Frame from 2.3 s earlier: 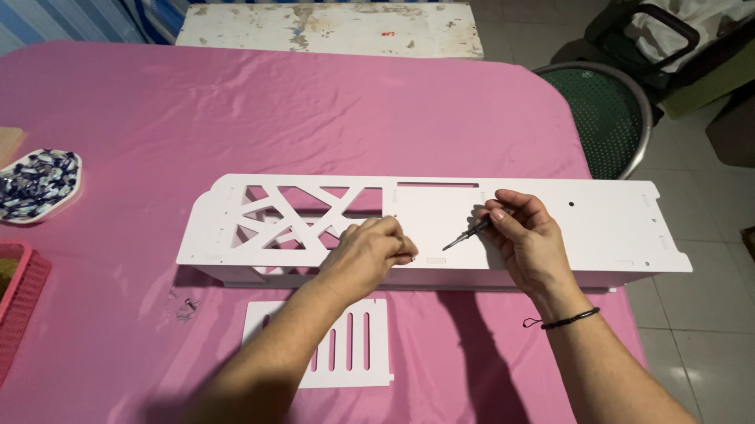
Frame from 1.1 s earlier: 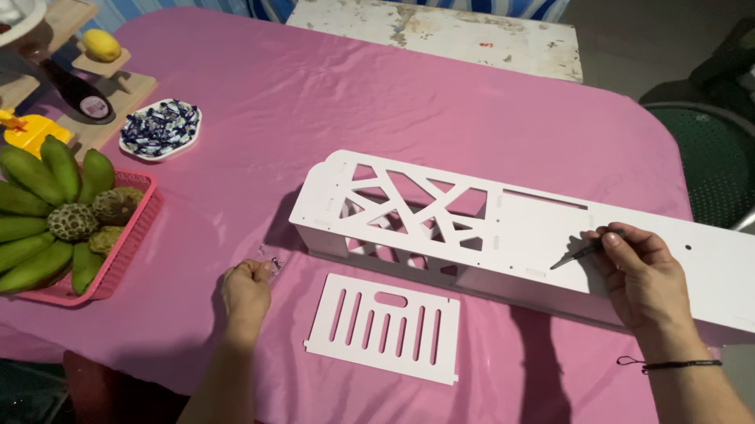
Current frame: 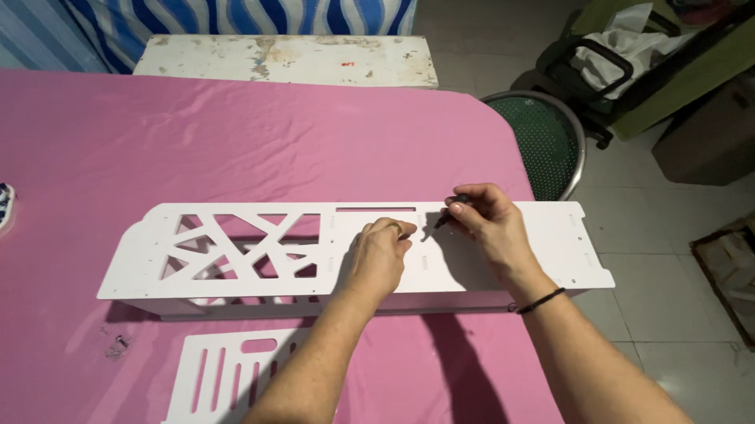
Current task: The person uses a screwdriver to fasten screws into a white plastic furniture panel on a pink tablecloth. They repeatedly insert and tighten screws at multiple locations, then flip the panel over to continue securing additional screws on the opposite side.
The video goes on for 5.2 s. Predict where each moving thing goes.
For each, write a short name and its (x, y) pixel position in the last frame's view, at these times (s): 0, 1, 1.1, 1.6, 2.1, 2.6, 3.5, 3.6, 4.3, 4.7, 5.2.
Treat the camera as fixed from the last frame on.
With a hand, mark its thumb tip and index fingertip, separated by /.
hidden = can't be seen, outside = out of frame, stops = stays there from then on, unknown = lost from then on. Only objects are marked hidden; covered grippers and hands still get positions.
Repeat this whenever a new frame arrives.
small black screwdriver: (446, 216) (413, 224) (413, 224) (416, 225) (418, 223) (427, 218) (421, 219) (421, 218) (456, 190) (457, 220) (467, 222)
left hand: (408, 242)/(412, 229) (399, 250)/(401, 236) (400, 249)/(402, 237) (396, 242)/(403, 234) (395, 241)/(405, 234) (406, 253)/(407, 227) (397, 246)/(400, 238) (398, 247)/(400, 238) (411, 246)/(410, 242) (405, 243)/(412, 232) (417, 235)/(418, 230)
right hand: (455, 206)/(456, 192) (415, 226)/(413, 218) (418, 225)/(413, 218) (411, 224)/(405, 214) (415, 223)/(405, 211) (428, 219)/(413, 195) (430, 221)/(414, 207) (421, 224)/(416, 210) (468, 188)/(464, 174) (473, 207)/(472, 196) (488, 208)/(489, 200)

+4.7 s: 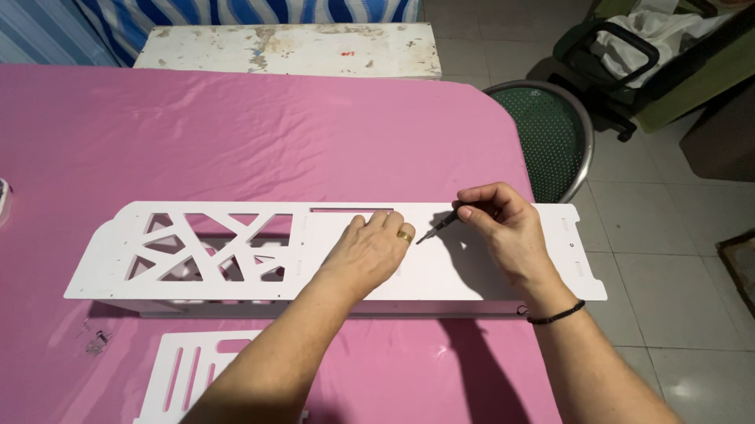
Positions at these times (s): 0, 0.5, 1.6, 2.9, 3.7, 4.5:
small black screwdriver: (445, 223) (457, 224) (461, 223) (493, 218) (528, 210) (498, 201)
left hand: (391, 245)/(400, 234) (402, 237)/(404, 231) (406, 246)/(406, 244) (112, 331)/(114, 337) (330, 226)/(335, 223) (467, 234)/(470, 219)
right hand: (462, 209)/(461, 198) (480, 210)/(482, 202) (489, 210)/(491, 203) (494, 214)/(495, 212) (552, 197)/(561, 186) (503, 189)/(505, 174)

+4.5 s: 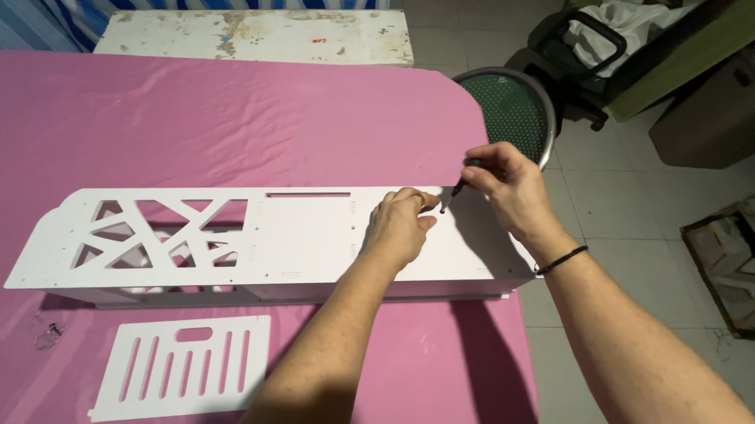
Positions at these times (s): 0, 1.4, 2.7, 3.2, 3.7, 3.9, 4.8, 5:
left hand: (432, 218)/(435, 203) (429, 230)/(409, 202) stops
right hand: (465, 171)/(466, 157) (451, 188)/(441, 172) (453, 187)/(446, 172) (449, 193)/(439, 181) (449, 194)/(437, 170) (445, 190)/(446, 173) stops

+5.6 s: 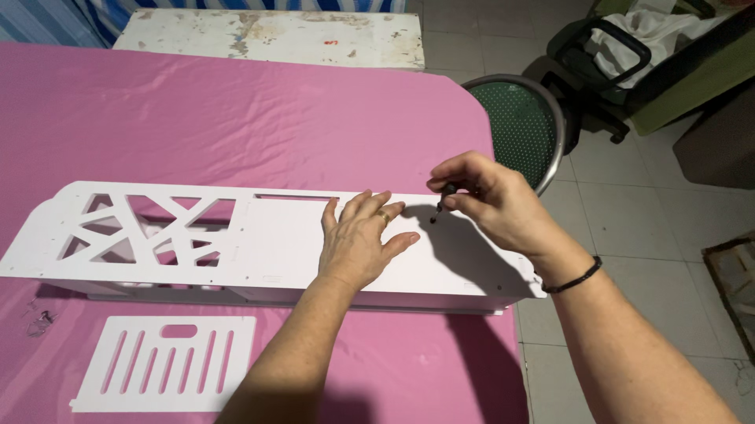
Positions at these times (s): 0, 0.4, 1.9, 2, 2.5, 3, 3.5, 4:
small black screwdriver: (445, 197) (482, 200) stops
left hand: (417, 238)/(399, 206) (427, 228)/(433, 209) (452, 211)/(428, 219) (447, 202)/(424, 219) (436, 221)/(438, 216) (443, 219)/(438, 218) (444, 222)/(448, 208) (450, 229)/(446, 208)
right hand: (451, 198)/(438, 177) (510, 182)/(524, 163) (510, 193)/(521, 179) stops

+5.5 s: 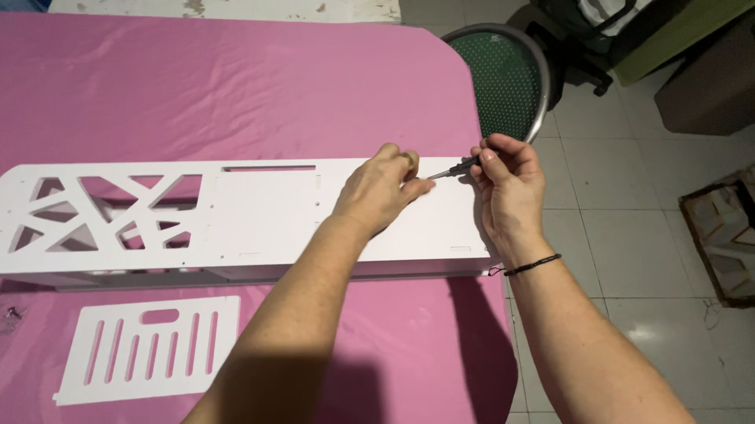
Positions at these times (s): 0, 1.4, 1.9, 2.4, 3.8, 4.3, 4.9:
small black screwdriver: (462, 167) hidden hidden (423, 157) (487, 207) (492, 203) (470, 226)
left hand: (427, 186)/(408, 185) (21, 324)/(27, 317) (46, 312)/(40, 305) (9, 187)/(9, 172) (459, 251)/(458, 225) (463, 250)/(463, 225) (456, 245)/(461, 239)

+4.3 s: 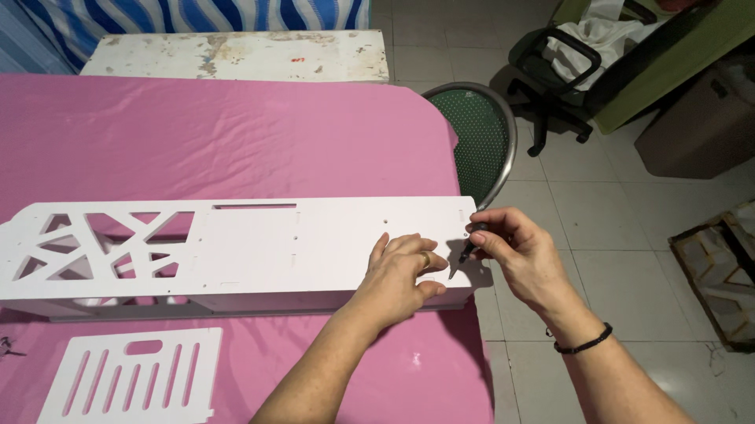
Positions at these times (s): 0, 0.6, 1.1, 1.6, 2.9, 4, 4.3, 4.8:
small black screwdriver: (470, 247) (445, 269) (458, 265) (460, 262) stops
left hand: (443, 292)/(444, 268) (438, 287)/(444, 282) (456, 291)/(445, 277) (452, 290)/(445, 280) (448, 295)/(448, 283) (440, 300)/(436, 277) (439, 295)/(432, 269) (438, 296)/(427, 268)
right hand: (478, 234)/(472, 222) (451, 279)/(448, 262) (460, 270)/(457, 257) (466, 269)/(458, 253) (464, 266)/(455, 246) (466, 256)/(459, 238) stops

